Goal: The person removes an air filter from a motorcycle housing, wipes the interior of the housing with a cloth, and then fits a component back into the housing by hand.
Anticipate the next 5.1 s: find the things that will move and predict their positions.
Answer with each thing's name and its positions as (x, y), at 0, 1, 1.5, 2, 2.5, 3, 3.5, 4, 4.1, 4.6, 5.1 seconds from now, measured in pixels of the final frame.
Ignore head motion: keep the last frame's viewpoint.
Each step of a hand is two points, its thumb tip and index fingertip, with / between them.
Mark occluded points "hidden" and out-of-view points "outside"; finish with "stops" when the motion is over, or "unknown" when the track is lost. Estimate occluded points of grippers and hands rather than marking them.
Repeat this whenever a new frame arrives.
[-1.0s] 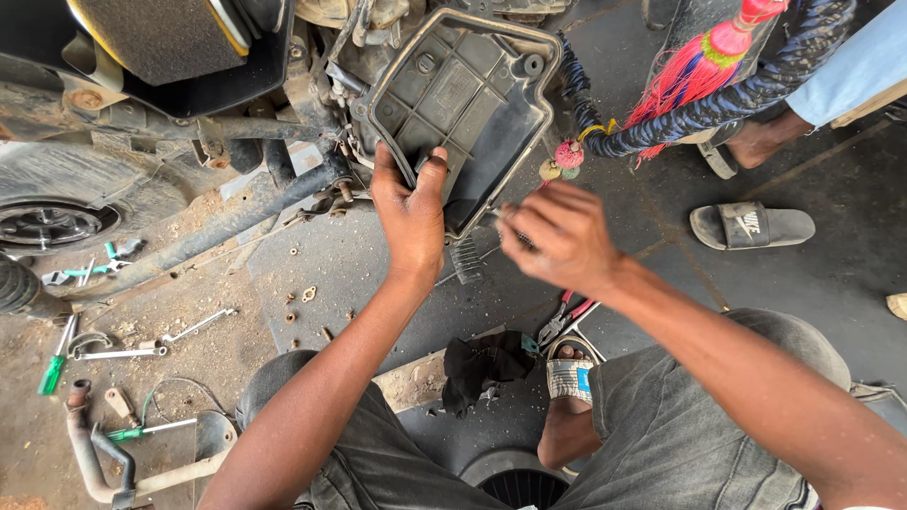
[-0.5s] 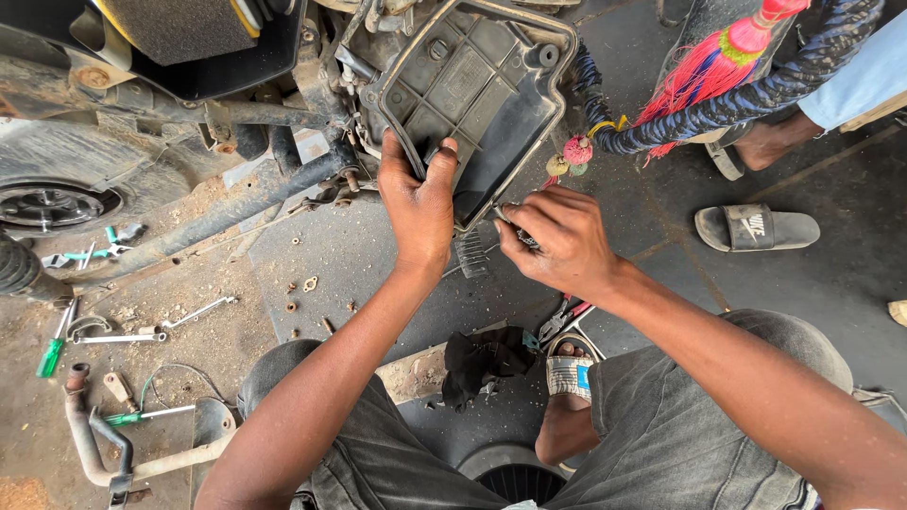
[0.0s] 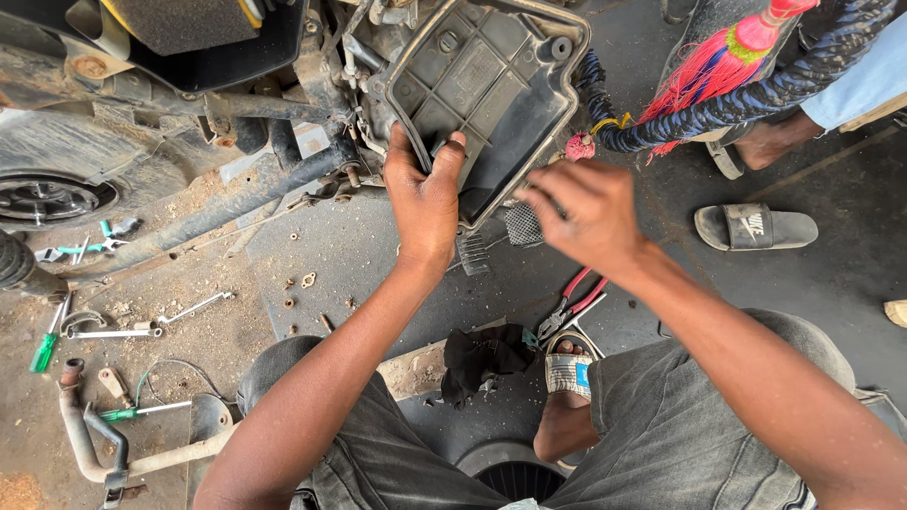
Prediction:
black plastic air filter cover: (485, 93) (479, 89) (450, 93) (440, 95) (440, 76) (436, 70) (429, 79) (445, 81) (445, 80) (453, 68) (457, 65)
small metal tool: (539, 197) (499, 239) (509, 225) (500, 232) (538, 194) (532, 194) (526, 200) (483, 209) (480, 208) (502, 195) (506, 191)
left hand: (456, 136)/(444, 121) (453, 132)/(424, 111) (417, 116)/(399, 127) (396, 127)/(392, 113) (452, 140)/(471, 146) (451, 138)/(471, 162) (448, 137)/(463, 171) (460, 154)/(475, 157) (462, 155)/(477, 162) (451, 155)/(466, 148) (392, 131)/(432, 116)
right hand: (519, 190)/(531, 179) (482, 235)/(488, 226) (488, 228)/(504, 220) (482, 234)/(499, 232) (510, 197)/(535, 196) (507, 198)/(528, 198) (497, 201)/(521, 204) (471, 208)/(478, 212) (466, 208)/(472, 207) (483, 195)/(496, 192) (486, 193)/(501, 187)

